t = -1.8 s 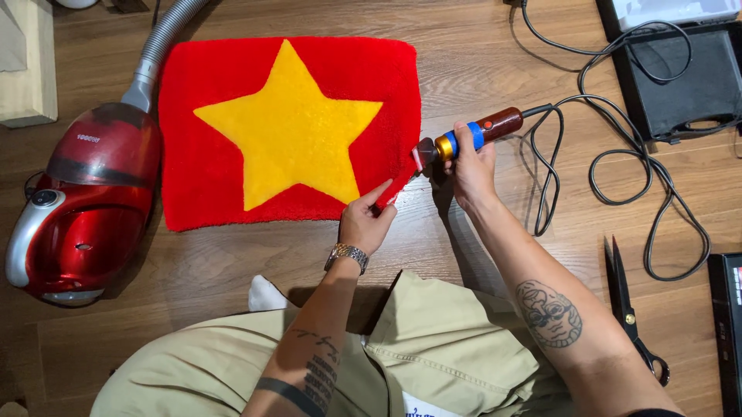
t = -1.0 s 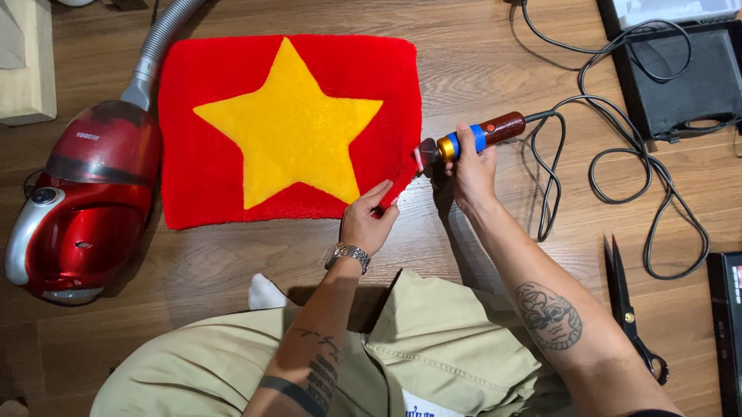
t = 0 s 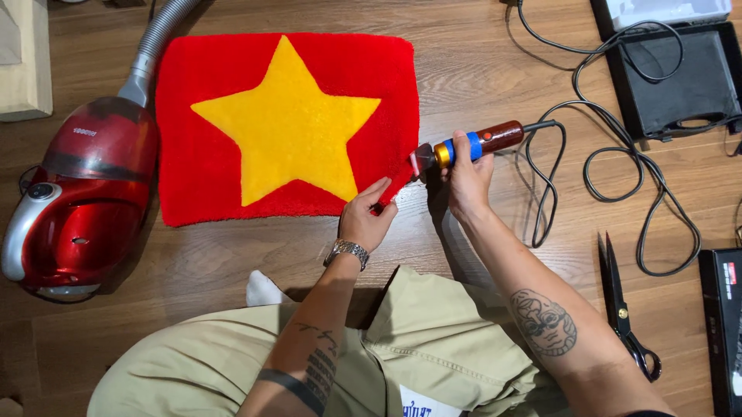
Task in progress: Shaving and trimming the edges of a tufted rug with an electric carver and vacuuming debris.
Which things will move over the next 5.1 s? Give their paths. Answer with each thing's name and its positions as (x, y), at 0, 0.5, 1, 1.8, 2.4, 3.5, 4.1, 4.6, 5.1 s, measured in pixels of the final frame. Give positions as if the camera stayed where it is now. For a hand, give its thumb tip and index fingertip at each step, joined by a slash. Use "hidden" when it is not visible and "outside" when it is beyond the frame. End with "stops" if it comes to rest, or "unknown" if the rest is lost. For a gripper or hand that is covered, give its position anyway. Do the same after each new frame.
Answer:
electric rug carver with blue band: (467, 146) (470, 150) (472, 148) (470, 151) (470, 152) (468, 157) (468, 159) stops
right hand: (458, 130)/(465, 143) (463, 131)/(471, 144) (464, 131)/(472, 144) (463, 134)/(470, 148) (463, 136)/(469, 151) (461, 140)/(469, 154) stops

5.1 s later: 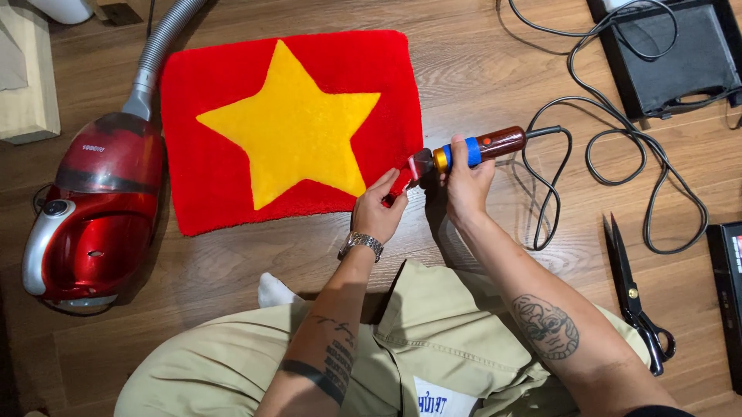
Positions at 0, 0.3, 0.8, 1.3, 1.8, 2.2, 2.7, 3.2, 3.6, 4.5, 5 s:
electric rug carver with blue band: (467, 152) (462, 155) (465, 155) (463, 158) (462, 163) (468, 163) (464, 165) (467, 167) (469, 166) (473, 166) (475, 167)
right hand: (458, 135)/(469, 147) (453, 139)/(464, 150) (456, 140)/(466, 152) (454, 141)/(463, 154) (451, 148)/(461, 159) (459, 146)/(468, 158) (455, 149)/(464, 161) (459, 150)/(467, 162) (461, 149)/(470, 162) (467, 149)/(474, 164) (471, 149)/(477, 164)

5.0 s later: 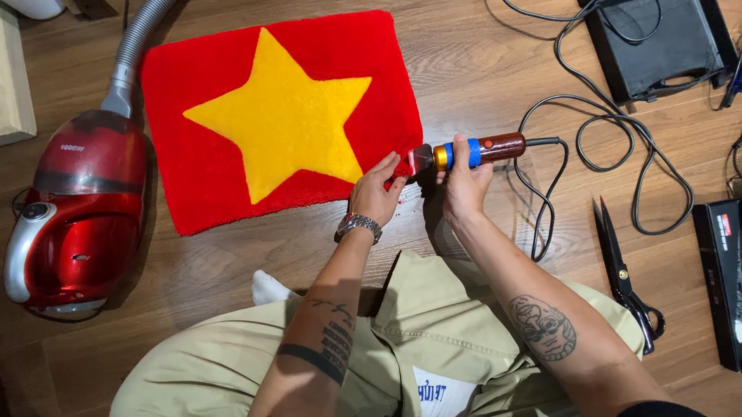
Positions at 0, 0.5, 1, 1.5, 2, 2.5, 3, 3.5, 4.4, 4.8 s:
red tufted rug with yellow star: (283, 119) (281, 119) (281, 119) (282, 119) (282, 120) (282, 120) (280, 120) (280, 118) (263, 106) (266, 106)
electric rug carver with blue band: (466, 153) (486, 148) (472, 153) (470, 157) (476, 154) (469, 156) (475, 151) (467, 151) (486, 142) (478, 141)
left hand: (400, 181)/(398, 156) (402, 181)/(399, 158) (403, 181)/(398, 158) (403, 180)/(400, 159) (405, 180)/(401, 159) (405, 181)/(401, 159) (406, 181)/(401, 158) (406, 182)/(401, 159) (390, 179)/(384, 149) (407, 180)/(395, 166)
right hand: (461, 134)/(468, 150) (477, 127)/(492, 143) (464, 135)/(476, 149) (462, 139)/(474, 152) (468, 140)/(483, 150) (457, 145)/(475, 151) (462, 137)/(488, 147) (451, 140)/(479, 146) (493, 115)/(492, 135) (465, 138)/(478, 142)

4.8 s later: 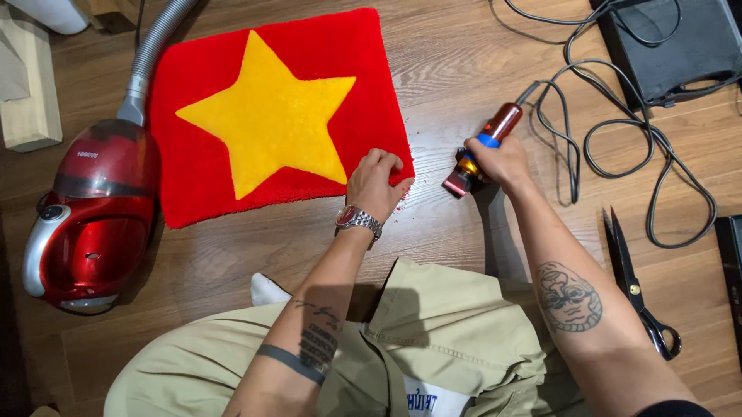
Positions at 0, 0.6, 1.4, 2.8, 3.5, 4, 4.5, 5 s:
red handheld vacuum with gray hose: (95, 214) (95, 214) (95, 214) (73, 261) (165, 257) (233, 292) (267, 287) (270, 290)
left hand: (408, 184)/(396, 170) (416, 164)/(411, 147) (421, 149)/(401, 115) (57, 237)/(68, 256) (59, 282)/(46, 289) (209, 280)/(168, 267) (253, 277)/(216, 266) (251, 279)/(221, 276)
right hand: (469, 143)/(483, 147) (474, 129)/(494, 120) (431, 182)/(442, 154) (256, 188)/(264, 187) (502, 30)/(501, 40) (517, 165)/(512, 165) (451, 242)/(451, 229) (422, 240)/(425, 229)

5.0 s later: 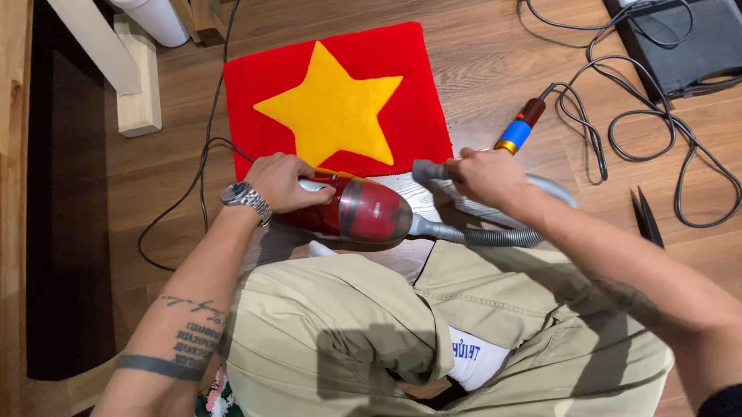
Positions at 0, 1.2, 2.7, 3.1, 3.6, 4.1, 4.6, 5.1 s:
red handheld vacuum with gray hose: (337, 207) (328, 200) (332, 183) (333, 184) (332, 185) (335, 173) (337, 162) (337, 159)
left hand: (325, 193)/(301, 195) (428, 101)/(428, 78) (422, 77)/(427, 50) (427, 50)/(426, 34) (421, 43)/(420, 26) (419, 40)/(419, 20) (423, 42)/(423, 29) (426, 44)/(423, 38)
right hand: (462, 184)/(465, 176) (488, 97)/(486, 91) (484, 57)/(484, 59) (467, 12)/(466, 13) (450, 28)/(452, 30) (450, 32)/(452, 40) (477, 66)/(475, 73) (468, 112)/(465, 116)

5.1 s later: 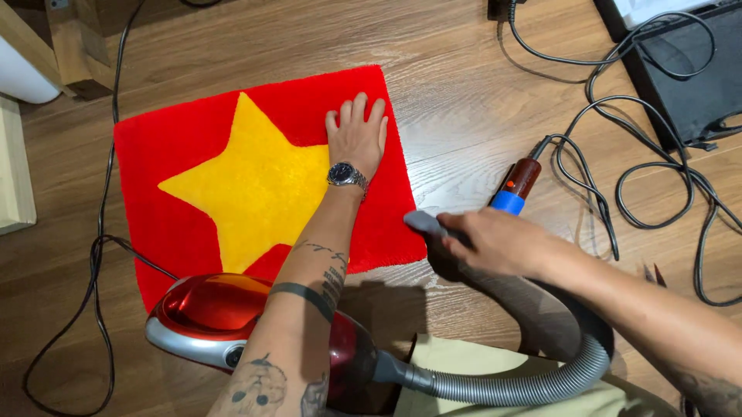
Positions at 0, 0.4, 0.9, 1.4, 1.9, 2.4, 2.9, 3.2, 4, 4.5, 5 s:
red handheld vacuum with gray hose: (260, 334) (255, 336) (259, 340) (261, 343) (262, 343) (266, 340) (269, 341) (266, 337) (265, 345) (266, 344) (271, 377)
left hand: (384, 119)/(379, 107) (384, 161)/(379, 133) (386, 159)/(382, 130) (402, 171)/(383, 131) (405, 170)/(396, 142) (389, 163)/(393, 138) (387, 162)/(386, 134) (386, 160)/(385, 133) (384, 159)/(378, 131) (381, 160)/(376, 131) (372, 196)/(365, 170)
right hand: (445, 246)/(440, 236) (455, 199)/(446, 187) (459, 273)/(456, 266) (462, 280)/(457, 269) (452, 261)/(445, 247) (433, 212)/(433, 208) (426, 175)/(429, 174) (431, 153)/(436, 153) (406, 94)/(409, 86) (446, 236)/(447, 233) (503, 270)/(497, 239)

